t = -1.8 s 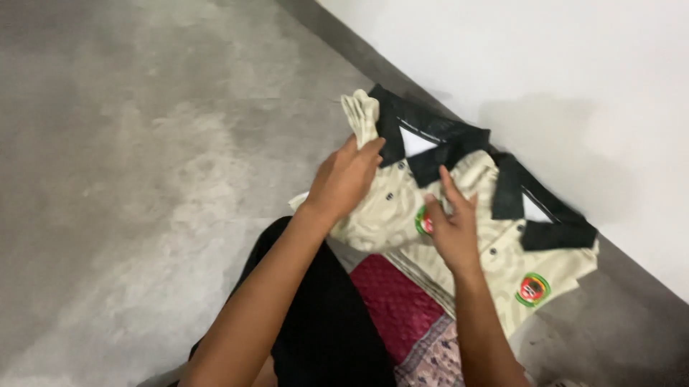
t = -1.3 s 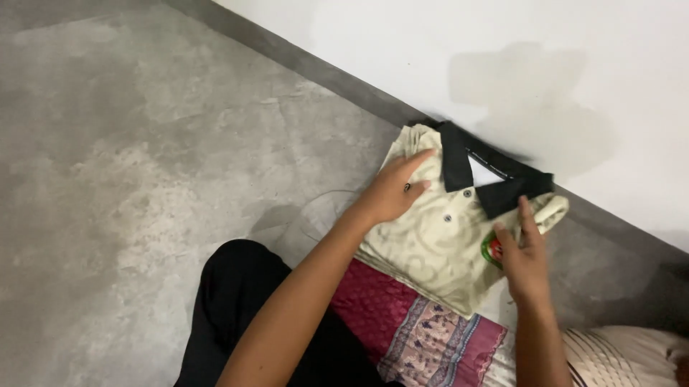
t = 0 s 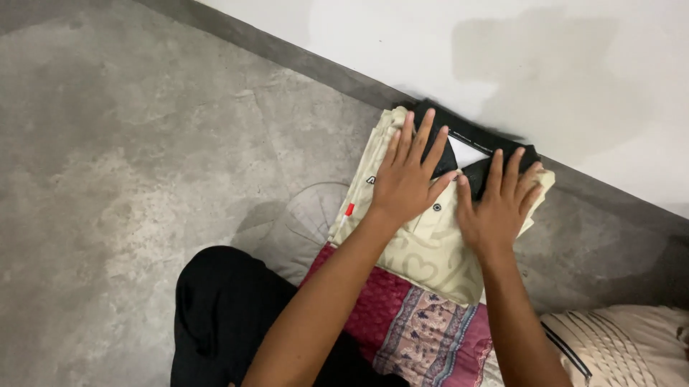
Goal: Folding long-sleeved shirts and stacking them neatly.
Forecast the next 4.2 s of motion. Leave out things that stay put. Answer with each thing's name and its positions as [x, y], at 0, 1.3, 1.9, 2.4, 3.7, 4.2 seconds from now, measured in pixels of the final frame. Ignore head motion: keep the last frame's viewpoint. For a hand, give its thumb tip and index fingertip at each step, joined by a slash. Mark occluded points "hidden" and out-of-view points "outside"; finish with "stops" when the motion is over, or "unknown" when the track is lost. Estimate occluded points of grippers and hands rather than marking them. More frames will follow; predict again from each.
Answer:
left hand: [457, 173]/[446, 127] [443, 175]/[426, 137] [392, 184]/[383, 148] [409, 247]/[406, 210] [472, 215]/[470, 169] [463, 212]/[459, 162]
right hand: [460, 178]/[500, 152] [454, 185]/[487, 161] [462, 184]/[497, 161] [479, 186]/[514, 165] [473, 204]/[497, 175] [463, 200]/[494, 173]

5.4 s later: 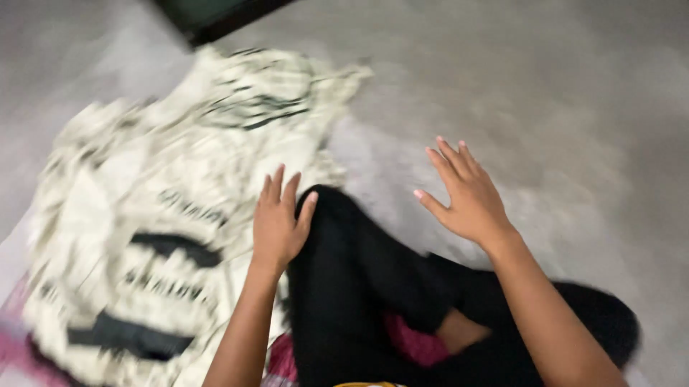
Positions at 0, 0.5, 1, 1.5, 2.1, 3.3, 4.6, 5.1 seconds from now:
cream long-sleeved KARTIKA 05 shirt with dark collar: [226, 161] [226, 161] [214, 179] [190, 195] [193, 193] [198, 194] [199, 231] [195, 223]
left hand: [317, 198]/[299, 176] [250, 263]/[227, 240] [192, 263]/[184, 257] [24, 319]/[23, 301] [142, 282]/[116, 263] [146, 320]/[133, 307] [177, 378]/[182, 347] [183, 360]/[176, 339]
right hand: [419, 197]/[429, 151] [260, 191]/[258, 168] [242, 220]/[252, 200] [273, 195]/[275, 191] [283, 188]/[290, 182] [306, 169]/[326, 162] [301, 157]/[286, 137] [305, 151]/[286, 138]

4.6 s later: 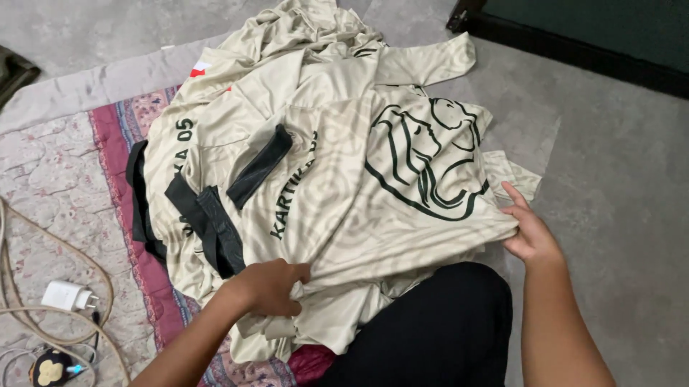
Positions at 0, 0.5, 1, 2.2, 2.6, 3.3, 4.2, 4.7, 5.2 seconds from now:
cream long-sleeved KARTIKA 05 shirt with dark collar: [361, 193] [366, 186] [412, 167] [633, 315] [611, 328] [619, 347] [616, 344] [616, 346] [626, 341]
left hand: [291, 312]/[302, 284] [298, 297]/[304, 275] [358, 257]/[364, 237] [527, 304]/[531, 295] [595, 295]/[572, 272] [529, 234]/[507, 215] [548, 240]/[534, 233] [535, 234]/[528, 232] [571, 241]/[529, 224]
right hand: [504, 213]/[500, 183] [521, 215]/[506, 188] [587, 218]/[580, 194] outside outside [628, 248]/[624, 245] [585, 229]/[585, 230] [582, 221]/[583, 229] [623, 220]/[634, 206]

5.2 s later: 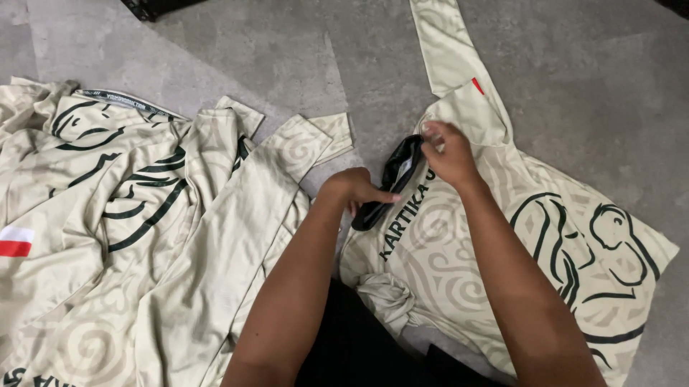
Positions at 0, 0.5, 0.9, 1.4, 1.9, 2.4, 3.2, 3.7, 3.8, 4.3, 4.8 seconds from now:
cream long-sleeved KARTIKA 05 shirt with dark collar: [490, 249] [495, 243] [494, 245] [491, 223] [479, 219] [487, 234] [511, 228] [539, 231] [537, 231] [523, 235] [527, 233]
left hand: [394, 201]/[365, 197] [389, 187]/[372, 181] [386, 194]/[367, 184] [371, 176]/[372, 164] [376, 142]/[352, 117] [505, 132]/[519, 125] [512, 113]/[504, 114] [541, 126]/[558, 87] [549, 141]/[551, 117] [495, 160]/[485, 128] [479, 185]/[475, 148]
right hand: [425, 145]/[425, 127] [397, 134]/[403, 123] [420, 143]/[420, 130] [581, 227]/[590, 210] [675, 258]/[684, 244] [683, 237]/outside outside outside outside [665, 263]/outside [591, 266]/[619, 244]

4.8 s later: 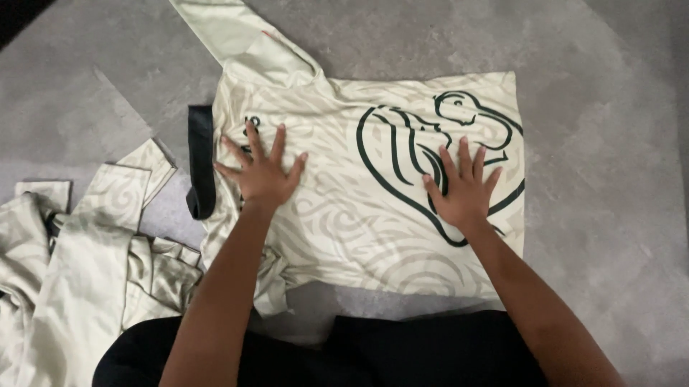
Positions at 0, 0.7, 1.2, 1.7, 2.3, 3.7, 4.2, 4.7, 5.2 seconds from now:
cream long-sleeved KARTIKA 05 shirt with dark collar: [361, 181] [373, 124] [366, 124] [354, 130] [358, 143] [347, 146] [357, 155] [337, 162] [325, 159]
left hand: [300, 159]/[281, 126] [297, 107]/[287, 74] [291, 211]/[250, 177] [244, 198]/[234, 182] [268, 241]/[250, 222] [270, 262]/[240, 242] [220, 193]/[210, 199] [208, 165]/[205, 161] [211, 164]/[212, 165]
right hand: [426, 180]/[441, 149] [452, 126]/[459, 106] [477, 192]/[488, 182] [483, 220]/[495, 218] [502, 215]/[515, 190] [493, 203]/[496, 202] [425, 210]/[424, 200] [228, 161]/[222, 161] [223, 151]/[213, 150]

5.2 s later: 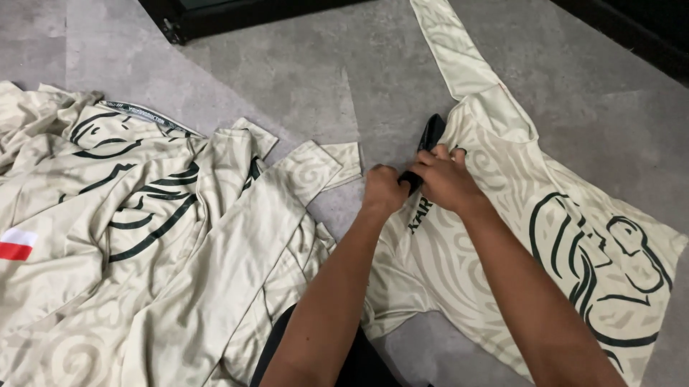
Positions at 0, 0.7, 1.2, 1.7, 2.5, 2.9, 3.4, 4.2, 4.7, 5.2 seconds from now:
cream long-sleeved KARTIKA 05 shirt with dark collar: [515, 242] [515, 248] [510, 236] [509, 237] [515, 247] [519, 256] [516, 253] [507, 251] [525, 230] [516, 230]
left hand: [400, 180]/[396, 180] [389, 177]/[385, 180] [382, 166]/[379, 159] [380, 161]/[381, 153] [395, 316]/[382, 275] [363, 298]/[366, 273] [381, 287]/[380, 258] [356, 282]/[357, 245] [433, 167]/[449, 139] [375, 217]/[359, 204]
right hand: [427, 181]/[418, 175] [421, 170]/[428, 146] [360, 255]/[370, 226] [361, 269]/[358, 247] outside outside outside outside [656, 359]/[675, 355] [629, 384]/[641, 367]

